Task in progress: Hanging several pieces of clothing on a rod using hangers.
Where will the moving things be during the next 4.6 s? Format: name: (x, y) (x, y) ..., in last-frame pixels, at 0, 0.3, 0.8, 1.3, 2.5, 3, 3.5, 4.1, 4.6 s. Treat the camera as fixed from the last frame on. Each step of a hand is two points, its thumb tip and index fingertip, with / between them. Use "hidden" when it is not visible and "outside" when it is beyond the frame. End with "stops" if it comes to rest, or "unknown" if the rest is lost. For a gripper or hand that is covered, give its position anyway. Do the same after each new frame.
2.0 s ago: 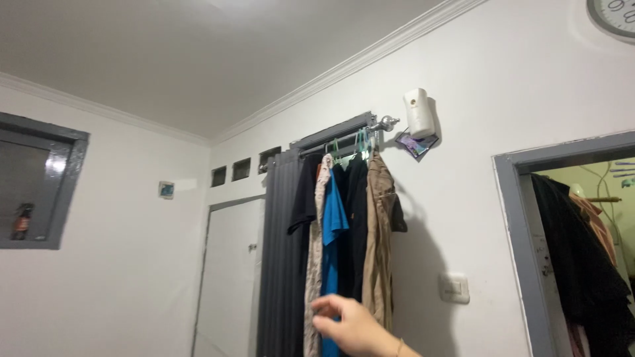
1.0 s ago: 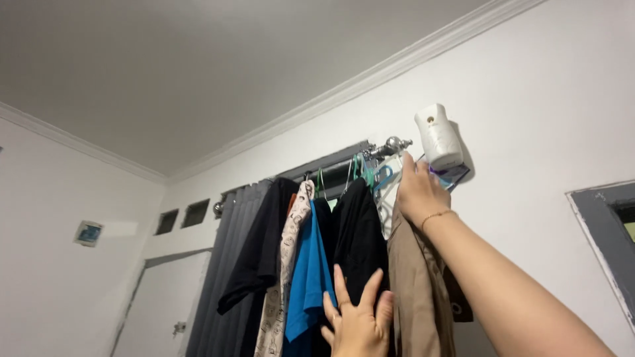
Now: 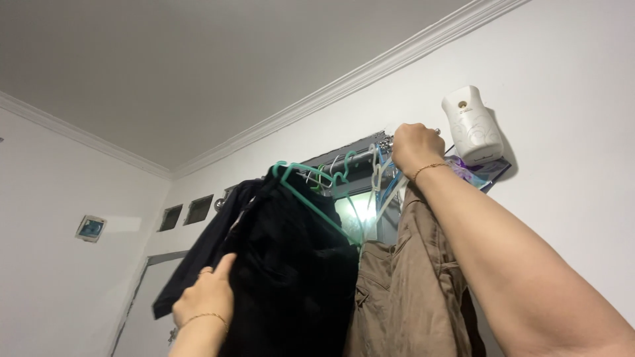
brown shorts: (409, 288) (406, 292) (467, 355) outside hidden hidden hidden hidden hidden
white plastic heart hanger: (383, 190) (378, 175) (406, 204) (569, 242) hidden hidden hidden hidden hidden
black shorts: (293, 278) (285, 286) (332, 283) (332, 283) hidden hidden hidden hidden hidden
left hand: (214, 281)/(227, 257) (205, 291)/(222, 260) (315, 294)/(303, 266) (416, 341)/(349, 309) unknown
right hand: (403, 150)/(406, 148) (396, 145)/(405, 152) (449, 171)/(449, 172) outside outside (238, 328)/(221, 338) unknown

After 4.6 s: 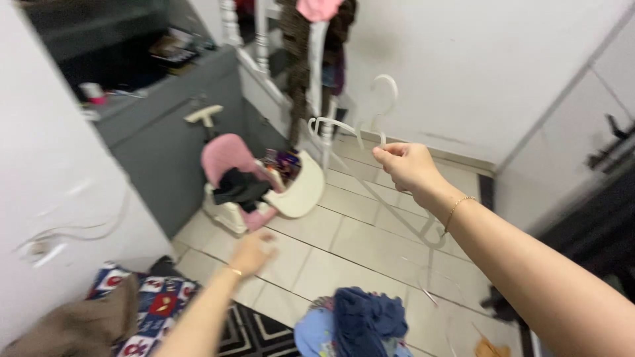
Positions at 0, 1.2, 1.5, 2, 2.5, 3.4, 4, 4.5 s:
white plastic heart hanger: (375, 159) (463, 191) (573, 119) outside outside outside hidden outside
navy blue t-shirt: (367, 319) (454, 236) (572, 188) outside (625, 173) outside hidden outside
left hand: (273, 252)/(267, 238) (431, 147)/(428, 145) (427, 54)/(410, 61) (503, 185)/(494, 144) (375, 177)/(381, 181) (490, 63)/(478, 75) outside outside
right hand: (376, 150)/(376, 158) (439, 209)/(439, 213) (534, 126)/(525, 132) outside/(585, 16) outside outside outside (630, 121)/(608, 121)

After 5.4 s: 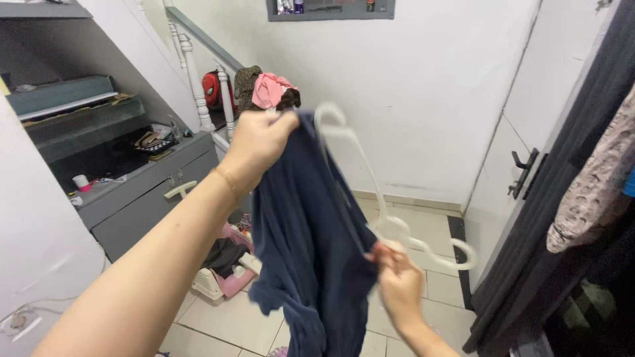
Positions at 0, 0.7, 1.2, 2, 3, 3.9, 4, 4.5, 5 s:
white plastic heart hanger: (387, 228) (389, 233) (492, 145) hidden hidden hidden hidden hidden hidden
navy blue t-shirt: (313, 238) (356, 310) (472, 260) hidden hidden hidden hidden hidden hidden
left hand: (292, 115)/(290, 140) (296, 204)/(301, 205) (397, 159)/(385, 153) unknown
right hand: (383, 245)/(376, 247) (418, 257)/(414, 256) outside unknown

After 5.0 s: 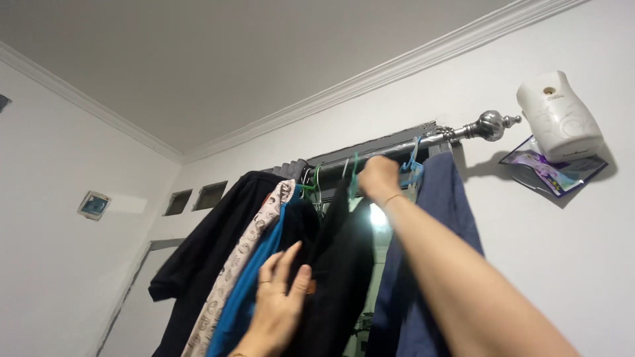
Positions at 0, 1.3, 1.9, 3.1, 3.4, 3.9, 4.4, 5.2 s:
green plastic heart hanger: (354, 178) (417, 251) hidden hidden hidden hidden hidden hidden
black shorts: (342, 268) outside hidden hidden hidden hidden hidden hidden
left hand: (306, 270)/(296, 246) outside unknown
right hand: (366, 172)/(371, 174) (625, 317)/(615, 352) unknown

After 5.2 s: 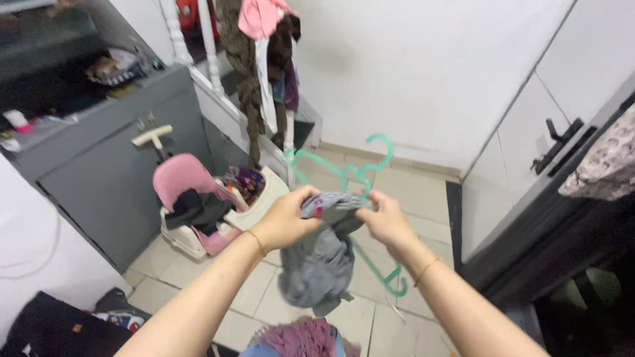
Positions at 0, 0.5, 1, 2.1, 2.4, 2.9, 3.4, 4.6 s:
green plastic heart hanger: (352, 183) (442, 144) (631, 6) (446, 82) (487, 75) (424, 148) (399, 159) (454, 97)
gray shirt: (319, 253) (370, 248) (390, 266) (307, 296) (333, 285) (299, 257) (350, 271) (402, 234)
left hand: (321, 221)/(323, 204) (302, 160)/(303, 159) (395, 63)/(388, 66) (270, 39)/(278, 65) outside/(349, 14) (219, 41)/(225, 57) (245, 111)/(237, 120) (408, 95)/(387, 90)
right hand: (357, 215)/(355, 196) (440, 160)/(441, 136) (588, 61)/(552, 61) (462, 119)/(443, 121) (457, 122)/(451, 110) (438, 183)/(429, 185) (449, 190)/(428, 176) (549, 217)/(537, 204)

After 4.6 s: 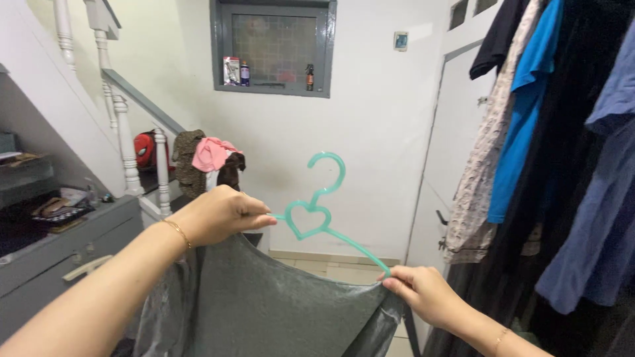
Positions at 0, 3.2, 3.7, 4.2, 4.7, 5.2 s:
green plastic heart hanger: (306, 220) outside outside stops
gray shirt: (283, 307) outside outside stops
thin white wire hanger: hidden outside outside outside outside (562, 41)
black draped garment: (556, 188) (556, 188) outside outside outside (525, 170)
right hand: (388, 285)/(385, 278) outside outside outside outside (570, 38)/(570, 58)

